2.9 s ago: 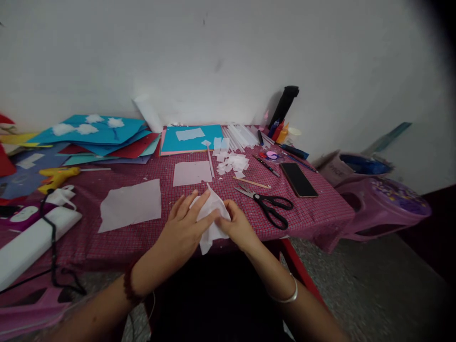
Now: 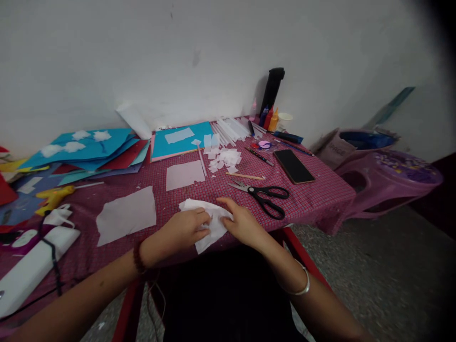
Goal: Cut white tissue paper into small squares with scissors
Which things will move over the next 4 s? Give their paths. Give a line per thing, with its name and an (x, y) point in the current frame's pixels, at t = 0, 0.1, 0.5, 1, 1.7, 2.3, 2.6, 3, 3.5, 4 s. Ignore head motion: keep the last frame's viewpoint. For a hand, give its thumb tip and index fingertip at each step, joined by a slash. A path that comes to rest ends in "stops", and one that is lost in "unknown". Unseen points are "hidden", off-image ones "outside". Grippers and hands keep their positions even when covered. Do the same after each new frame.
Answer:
white tissue paper sheet: (210, 222) (211, 222) (208, 218) (209, 221) (221, 201) (214, 198) (215, 200) (217, 200) (216, 200) (202, 205)
left hand: (206, 230)/(208, 229) (206, 230)/(206, 230) (197, 227)/(197, 233) (202, 225)/(202, 231) (208, 211)/(211, 196) (211, 202)/(211, 206) (212, 203)/(215, 208) (215, 209)/(214, 219) (207, 222)/(193, 191) (202, 223)/(207, 209)
right hand: (224, 218)/(217, 201) (224, 218)/(217, 201) (224, 218)/(216, 201) (224, 218)/(218, 200) (229, 204)/(232, 183) (220, 211)/(224, 185) (221, 212)/(224, 189) (223, 217)/(223, 195) (226, 214)/(215, 210) (216, 213)/(199, 214)

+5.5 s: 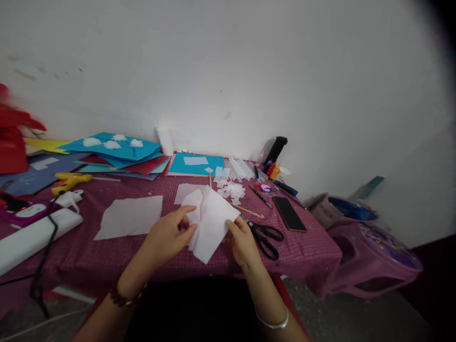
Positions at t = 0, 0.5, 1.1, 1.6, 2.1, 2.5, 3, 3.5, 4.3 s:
white tissue paper sheet: (210, 221) (213, 230) (221, 240) (216, 233) (220, 233) (225, 236) (224, 229) (230, 232) (223, 228)
left hand: (193, 224)/(195, 211) (201, 229)/(214, 213) (216, 238)/(211, 234) (211, 236)/(204, 241) (219, 242)/(215, 238) (207, 248)/(222, 220) (209, 240)/(222, 221) (220, 240)/(227, 244) (206, 244)/(211, 251)
right hand: (226, 220)/(224, 215) (226, 228)/(224, 220) (236, 226)/(232, 217) (225, 229)/(222, 222) (225, 229)/(222, 223) (227, 227)/(225, 225) (227, 227)/(223, 219) (226, 222)/(223, 223) (228, 224)/(227, 227)

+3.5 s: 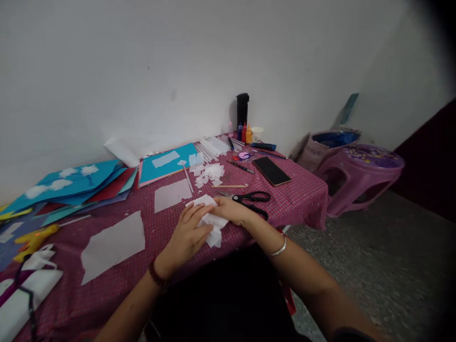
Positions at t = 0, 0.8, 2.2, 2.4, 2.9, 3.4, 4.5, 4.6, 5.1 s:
left hand: (204, 230)/(213, 230) (192, 240)/(199, 244) (206, 236)/(209, 240) (205, 238)/(209, 242) (209, 243)/(215, 241) (209, 231)/(210, 234) (211, 224)/(213, 228) (209, 225)/(212, 226) (213, 228)/(217, 231)
right hand: (203, 211)/(203, 213) (207, 212)/(209, 214) (221, 233)/(216, 235) (220, 239)/(213, 239) (222, 235)/(214, 241) (222, 235)/(217, 235) (226, 225)/(223, 229) stops

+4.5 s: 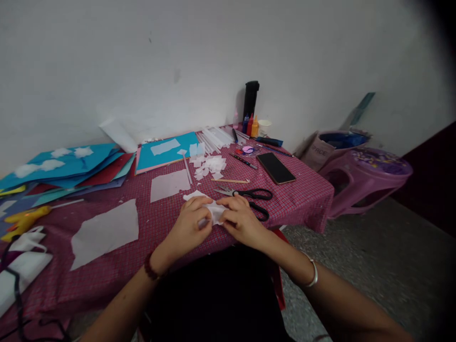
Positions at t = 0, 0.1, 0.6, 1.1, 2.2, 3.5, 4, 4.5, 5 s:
white tissue paper sheet: (212, 208) (211, 207) (212, 212) (211, 210) (206, 216) (218, 218) (217, 219) (217, 219) (216, 224)
left hand: (209, 219)/(210, 224) (206, 220)/(209, 221) (211, 223)/(214, 227) (205, 225)/(211, 225) (196, 236)/(199, 238) (204, 233)/(213, 223) (206, 235)/(212, 224) (213, 234)/(207, 238) (211, 235)/(207, 240)
right hand: (224, 221)/(221, 225) (224, 220)/(222, 225) (223, 223)/(222, 227) (226, 230)/(222, 231) (220, 241)/(217, 245) (224, 234)/(220, 221) (226, 229)/(215, 225) (230, 231)/(220, 230) (227, 227)/(223, 229)

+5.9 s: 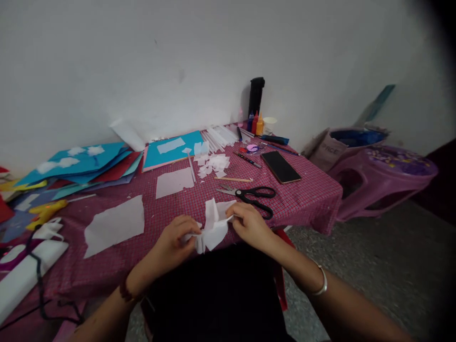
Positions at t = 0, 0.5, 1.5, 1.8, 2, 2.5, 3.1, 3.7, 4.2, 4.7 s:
white tissue paper sheet: (217, 221) (204, 224) (156, 246) (163, 249) (175, 246) (199, 226) (182, 215) stops
thin white tissue layer with small holes: (197, 241) (192, 234) (170, 271) (176, 270) (186, 267) (191, 252) (150, 236) (161, 249) (174, 233) (167, 204)
left hand: (194, 237)/(201, 238) (201, 248)/(209, 239) (166, 244)/(165, 254) (185, 226)/(189, 238) (191, 228)/(194, 241) (192, 229)/(190, 243) (142, 226)/(150, 228) (162, 225)/(163, 228) (151, 240)/(157, 217) (154, 189)/(153, 190)
right hand: (237, 220)/(226, 221) (217, 219)/(212, 202) (203, 211)/(203, 211) (199, 221)/(198, 226) (208, 221)/(204, 224) (218, 202)/(223, 199) (180, 200)/(179, 183) (166, 238)/(176, 233) (184, 208)/(190, 208) (197, 188)/(197, 187)

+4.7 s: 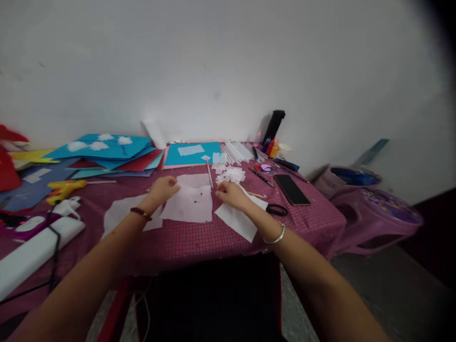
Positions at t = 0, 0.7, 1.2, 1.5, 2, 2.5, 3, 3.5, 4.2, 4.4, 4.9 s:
white tissue paper sheet: (241, 216) (242, 209) (250, 213) (249, 213) (248, 213) (248, 212) (247, 212) (248, 214) (251, 215) (247, 213) (234, 209)
left hand: (179, 187)/(177, 187) (245, 241)/(249, 240) (262, 241)/(258, 242) (263, 240)/(262, 243) (257, 239)/(259, 244) (259, 241)/(258, 243) (258, 239)/(260, 243) (255, 241)/(257, 244) (261, 240)/(262, 246) (248, 236)/(250, 243) (225, 231)/(227, 238)
right hand: (219, 193)/(218, 193) (269, 241)/(266, 243) (265, 241)/(264, 240) (265, 239)/(264, 239) (262, 238)/(264, 238) (261, 239)/(263, 238) (261, 242)/(264, 240) (264, 243)/(264, 241) (262, 240)/(262, 243) (252, 237)/(251, 239) (232, 226)/(234, 234)

